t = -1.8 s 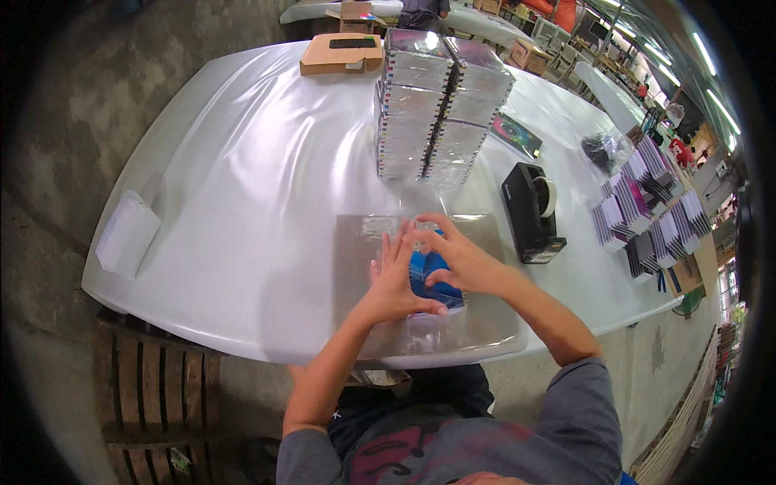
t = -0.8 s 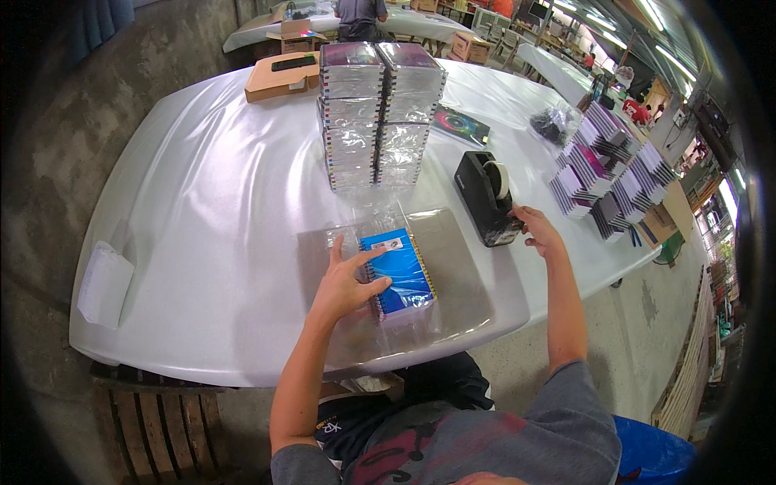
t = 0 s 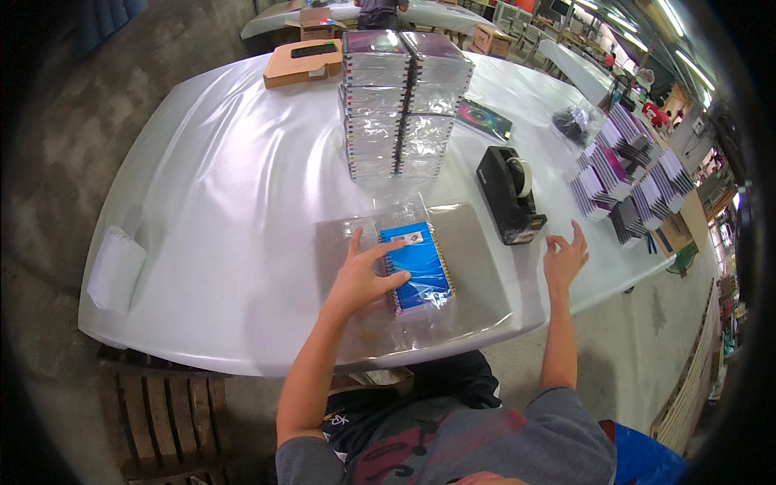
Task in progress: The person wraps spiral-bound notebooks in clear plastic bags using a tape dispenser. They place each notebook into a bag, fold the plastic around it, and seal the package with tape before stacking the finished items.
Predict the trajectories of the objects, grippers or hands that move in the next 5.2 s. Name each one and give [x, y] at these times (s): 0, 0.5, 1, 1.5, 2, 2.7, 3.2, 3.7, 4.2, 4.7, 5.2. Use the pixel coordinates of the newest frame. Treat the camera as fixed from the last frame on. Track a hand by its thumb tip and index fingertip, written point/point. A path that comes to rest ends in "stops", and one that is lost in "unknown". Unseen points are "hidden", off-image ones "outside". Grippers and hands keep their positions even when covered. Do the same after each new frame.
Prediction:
clear plastic wrapping sheet: [422, 292] [423, 292] [420, 292] [416, 279] [414, 273] [418, 285] [417, 284] [417, 287] [415, 285] [419, 287] [424, 289]
left hand: [405, 278]/[402, 244] [406, 278]/[399, 242] [403, 279]/[391, 239] [427, 299]/[368, 246] [420, 318]/[370, 265] [401, 308]/[418, 286] [396, 240]/[408, 232] [400, 254]/[406, 214] [375, 202]/[393, 192] [408, 316]/[415, 272] [394, 340]/[419, 280]
right hand: [552, 240]/[552, 241] [409, 256]/[401, 200] [413, 262]/[422, 201] [429, 274]/[439, 218] [407, 307]/[430, 241] [435, 302]/[432, 273] [435, 296]/[425, 277] [434, 297]/[425, 277] [435, 298]/[426, 279] [435, 305]/[425, 279] [544, 212]/[545, 212]

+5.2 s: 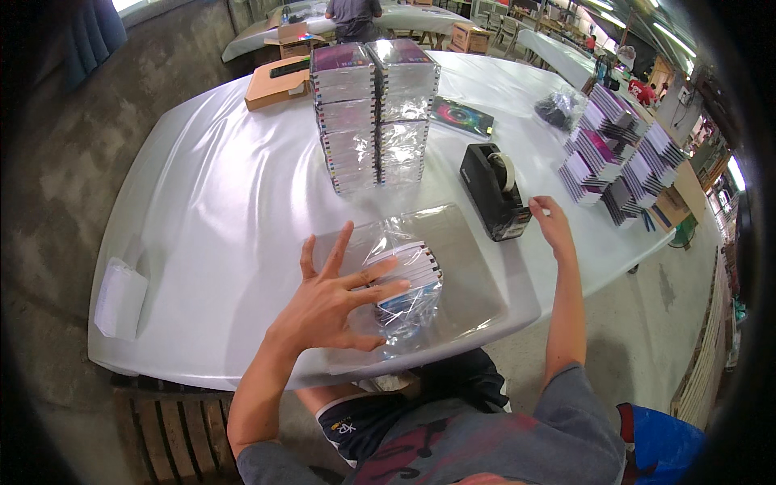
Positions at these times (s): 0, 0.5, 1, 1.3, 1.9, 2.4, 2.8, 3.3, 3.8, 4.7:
clear plastic wrapping sheet: [407, 295] [404, 294] [408, 295] [407, 297] [405, 300] [408, 293] [400, 290] stops
left hand: [383, 347]/[401, 287] [372, 340]/[399, 288] [372, 341]/[402, 290] [368, 343]/[403, 291] [356, 342]/[401, 292] [397, 299]/[411, 293] [405, 299]/[377, 259] [390, 273]/[374, 256] [379, 251]/[388, 236] [378, 235]/[393, 233]
right hand: [527, 203]/[529, 202] [531, 200]/[522, 200] [532, 230]/[533, 223] [503, 235]/[497, 211] [392, 272]/[366, 201] [449, 295]/[422, 259] [415, 283]/[407, 274] [407, 274]/[405, 247] [399, 265]/[394, 235] [400, 265]/[391, 243]

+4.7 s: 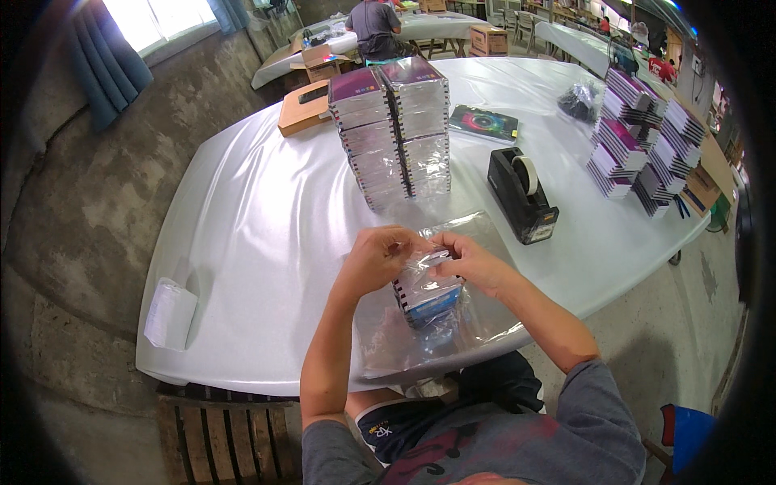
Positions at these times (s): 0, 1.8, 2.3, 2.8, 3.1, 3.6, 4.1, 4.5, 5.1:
bundle of spiral notebooks with blue and purple covers: [428, 289] [432, 304] [437, 298] [434, 295] [437, 294] [428, 293] [429, 284] [431, 283] [436, 284]
clear plastic wrapping sheet: [429, 292] [435, 312] [440, 307] [439, 305] [441, 303] [433, 303] [430, 285] [432, 284] [437, 287]
left hand: [408, 247]/[422, 244] [413, 308]/[417, 286] [416, 302]/[420, 283] [412, 304]/[419, 284] [416, 301]/[419, 283] [413, 310]/[420, 290] [428, 309]/[416, 286] [426, 310]/[432, 279] [436, 313]/[434, 268]
right hand: [430, 274]/[422, 253] [510, 209]/[518, 193] [529, 199]/[527, 205] [547, 215]/[541, 214] [546, 237]/[548, 236] [532, 249]/[528, 241] [441, 288]/[436, 297] [439, 294]/[435, 305] [436, 310]/[452, 318]

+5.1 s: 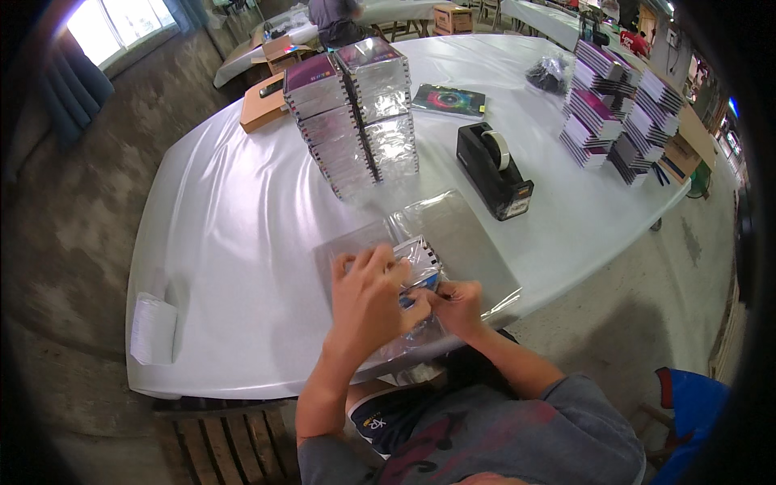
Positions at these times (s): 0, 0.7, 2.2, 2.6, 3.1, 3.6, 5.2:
bundle of spiral notebooks with blue and purple covers: [410, 270] [398, 288] [396, 297] stops
clear plastic wrapping sheet: [411, 273] [398, 290] [402, 305] [400, 300] [399, 304] stops
left hand: [413, 300]/[405, 255] [409, 328]/[384, 282] [388, 344]/[392, 294] [381, 340]/[401, 293] [374, 341]/[398, 293] [372, 338]/[400, 295] [373, 350]/[402, 298]
right hand: [413, 296]/[430, 303] [411, 319]/[400, 260] [435, 324]/[401, 307] [410, 267]/[398, 257] [461, 167]/[456, 154] [520, 168]/[514, 177] [443, 284]/[395, 262]

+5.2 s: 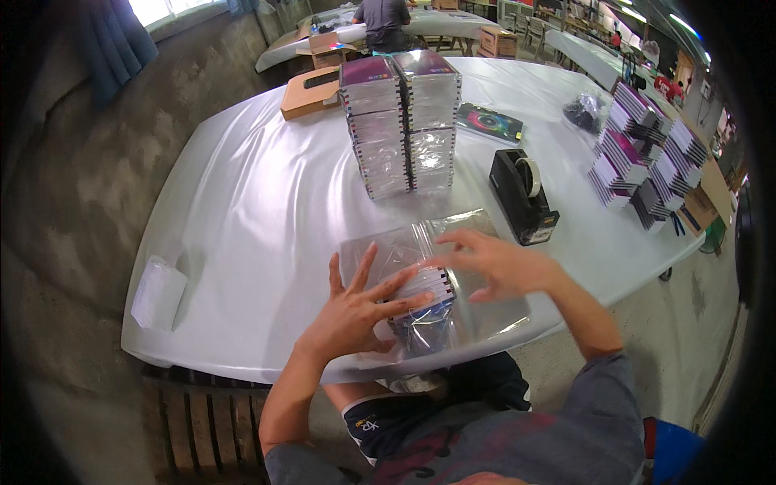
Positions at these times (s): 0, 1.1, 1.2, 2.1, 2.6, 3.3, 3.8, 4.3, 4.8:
clear plastic wrapping sheet: [423, 310] [414, 293] [417, 293] [414, 295] [420, 290] stops
left hand: [385, 349]/[424, 303] [416, 288]/[386, 245] [415, 287]/[390, 247] [411, 288]/[399, 244] [412, 319]/[419, 297] [410, 318]/[417, 296] [411, 319]/[418, 296] [411, 323]/[421, 297] [413, 322]/[405, 274]
right hand: [466, 296]/[426, 266] [414, 283]/[424, 226] [414, 282]/[422, 225] [428, 287]/[422, 278] [480, 300]/[463, 287] [543, 199]/[539, 208] [568, 213]/[560, 211] [572, 240]/[572, 239] [431, 303]/[421, 322]

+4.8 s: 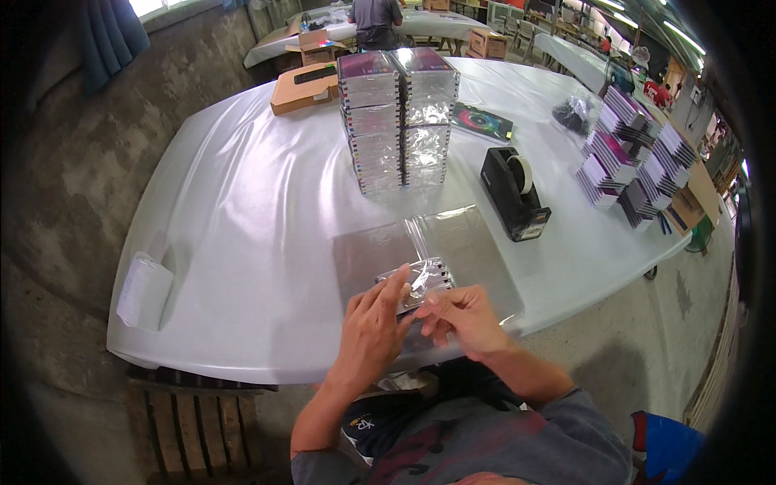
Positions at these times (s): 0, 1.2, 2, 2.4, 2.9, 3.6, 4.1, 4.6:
bundle of spiral notebooks with blue and purple covers: [418, 287] [436, 290] [492, 166] [466, 151] stops
clear plastic wrapping sheet: [421, 283] [438, 288] [491, 166] [467, 154] stops
black tape dispenser: [514, 194] [514, 194] [538, 201] [541, 202] [532, 197] stops
bundle of spiral notebooks with blue and purple covers: [612, 156] [612, 156] [612, 156] [612, 156] [612, 156] [613, 155] [544, 208] [440, 286]
left hand: [410, 317]/[402, 268] [427, 318]/[435, 253] [477, 198]/[491, 163] [470, 181]/[466, 153] [467, 261]/[446, 221] [455, 319]/[437, 277] [477, 314]/[413, 245] [450, 313]/[398, 264]
right hand: [429, 297]/[419, 317] [453, 321]/[470, 324] [527, 244]/[567, 217] [528, 249]/[571, 220] [624, 199]/[631, 167] [625, 180]/[628, 153] [563, 223]/[566, 142] [462, 312]/[423, 237]

